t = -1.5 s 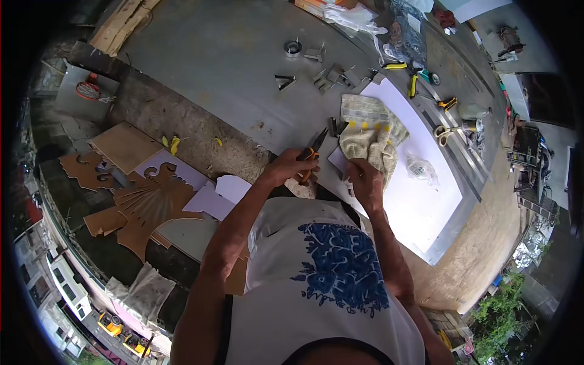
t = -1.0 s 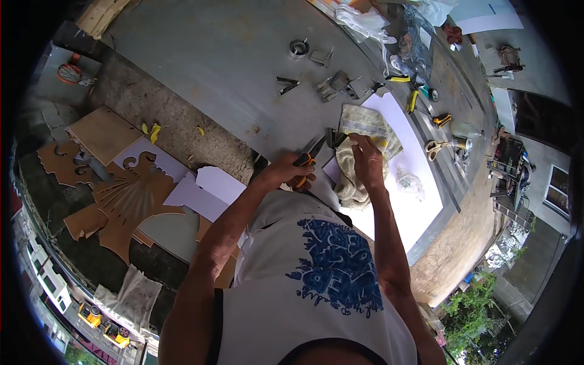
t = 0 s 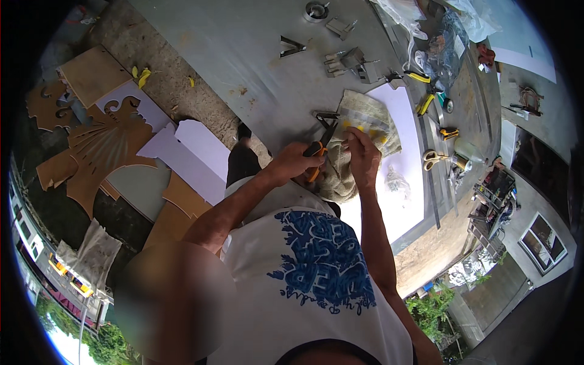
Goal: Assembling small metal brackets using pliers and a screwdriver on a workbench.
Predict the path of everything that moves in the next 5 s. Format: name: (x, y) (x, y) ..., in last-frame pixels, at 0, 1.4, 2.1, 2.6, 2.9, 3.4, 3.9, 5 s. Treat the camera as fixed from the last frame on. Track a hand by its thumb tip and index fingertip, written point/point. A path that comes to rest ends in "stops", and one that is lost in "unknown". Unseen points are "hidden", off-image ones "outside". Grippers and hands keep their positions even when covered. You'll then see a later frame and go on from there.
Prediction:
needle-nose pliers with yellow-orange and black handles: (318, 149) (324, 143) (326, 143) (326, 144) (326, 143) (319, 143) (316, 139) (311, 136)
left hand: (324, 159)/(323, 163) (329, 153)/(324, 160) (331, 152)/(332, 154) (333, 153)/(333, 154) (332, 152)/(333, 153) (327, 152)/(328, 156) (320, 148)/(322, 151) (313, 142)/(315, 146)
right hand: (352, 136)/(349, 129) (351, 127)/(347, 116) (351, 129)/(346, 119) (351, 130)/(346, 121) (350, 129)/(344, 122) (365, 151)/(361, 145) (443, 179)/(438, 175) (418, 148)/(412, 144)

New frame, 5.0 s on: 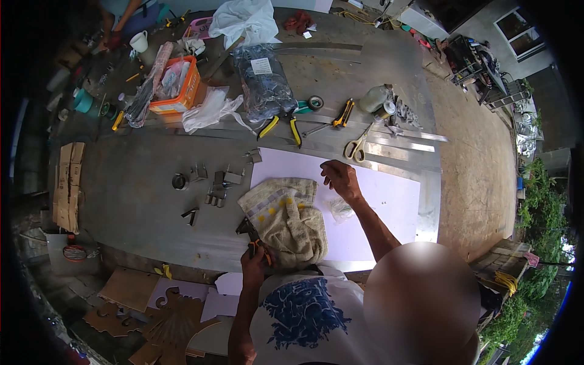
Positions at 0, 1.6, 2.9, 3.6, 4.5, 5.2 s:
needle-nose pliers with yellow-orange and black handles: (255, 245) (258, 252) hidden hidden (354, 282) (378, 256)
left hand: (260, 246)/(266, 246) (264, 253)/(268, 251) (328, 271)/(329, 255) (357, 270)/(356, 263) (350, 291)/(360, 275) (381, 262)/(374, 260)
right hand: (327, 167)/(323, 168) (334, 170)/(324, 175) (259, 119)/(255, 115) (272, 102)/(267, 103) (442, 207)/(440, 203) (428, 230)/(429, 231)

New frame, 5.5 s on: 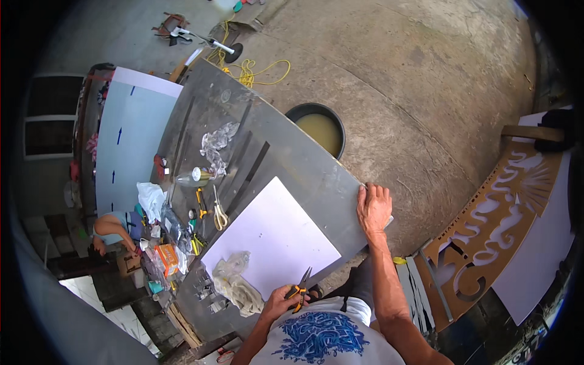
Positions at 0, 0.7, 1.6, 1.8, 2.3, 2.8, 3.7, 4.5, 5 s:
needle-nose pliers with yellow-orange and black handles: (300, 288) (254, 324) (227, 327) (214, 317) (206, 305) (205, 305) (203, 310) (204, 309) (199, 314)
combination pliers with orange handles: hidden hidden hidden hidden (157, 244) (157, 244) (157, 244) (136, 268) (176, 315)
left hand: (300, 295)/(303, 291) (257, 329)/(260, 324) (228, 327)/(232, 327) (216, 319)/(219, 319) (207, 307)/(209, 307) (206, 307)/(206, 307) (203, 310)/(204, 310) (205, 311)/(205, 310) (200, 317)/(202, 315)
right hand: (361, 188)/(367, 184) (396, 238)/(404, 231) (284, 317)/(287, 314) (269, 327)/(272, 323) (247, 330)/(250, 327) (184, 283)/(188, 278) (150, 260)/(150, 258) (136, 268)/(140, 269) (185, 324)/(184, 324)

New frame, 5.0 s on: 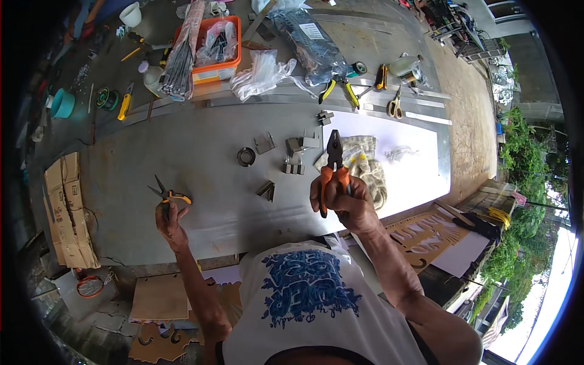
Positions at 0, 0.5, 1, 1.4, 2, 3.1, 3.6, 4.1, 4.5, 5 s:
needle-nose pliers with yellow-orange and black handles: (169, 195) (293, 239) (348, 215) (341, 205) stops
combination pliers with orange handles: (335, 170) (414, 176) (389, 179) (380, 167) (383, 167) (342, 169) (338, 172) stops
left hand: (173, 204)/(172, 200) (290, 255)/(288, 233) (343, 222)/(349, 207) (336, 208)/(347, 200) (335, 205)/(347, 201) stops
right hand: (336, 205)/(340, 203) (413, 193)/(405, 181) (395, 188)/(387, 183) (387, 175)/(382, 170) (390, 174)/(384, 170) (362, 161)/(351, 157) (358, 156)/(339, 157) (357, 158)/(339, 158) (352, 163)/(338, 161) (354, 165)/(348, 165)

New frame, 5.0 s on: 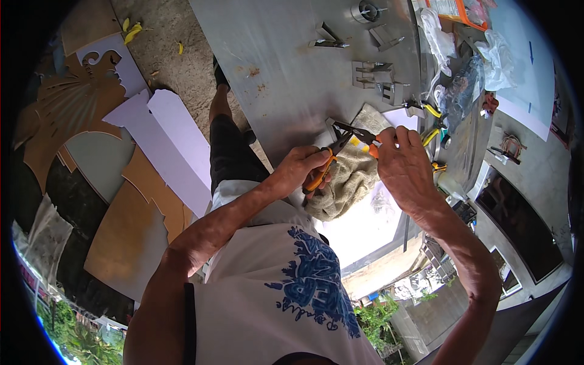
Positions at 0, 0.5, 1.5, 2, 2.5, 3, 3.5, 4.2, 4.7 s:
needle-nose pliers with yellow-orange and black handles: (328, 157) (318, 187) (339, 216) stops
combination pliers with orange handles: (372, 141) (381, 151) (390, 173) stops
small angular metal bracket: (340, 130) (340, 130) (354, 155) (362, 206) (360, 214) (364, 216) (364, 219) stops
left hand: (328, 149)/(327, 168) (313, 194)/(303, 186) (346, 162)/(355, 139) (358, 199)/(364, 179) (357, 207)/(363, 190) (362, 211)/(368, 195) (361, 215)/(367, 199) (362, 218)/(367, 199) (361, 221)/(366, 200)
right hand: (393, 159)/(390, 152) (377, 170)/(388, 157) (363, 166)/(370, 162) (380, 208)/(384, 206) (376, 216)/(382, 214) (377, 215)/(382, 214) (377, 217)/(380, 215) (375, 219)/(380, 218) (372, 219)/(376, 217)

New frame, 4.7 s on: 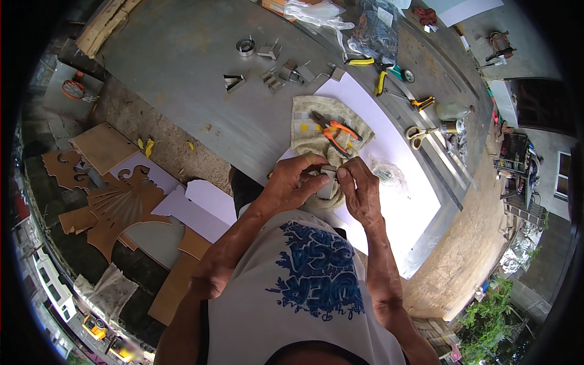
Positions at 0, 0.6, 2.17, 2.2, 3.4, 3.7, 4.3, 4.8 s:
right hand: (341, 174)/(343, 169) (342, 174)/(344, 168) (341, 178)/(342, 174) (340, 178)/(342, 174) (338, 182)/(339, 176) (338, 183)/(337, 180) (340, 184)/(343, 178) (335, 186)/(337, 181)

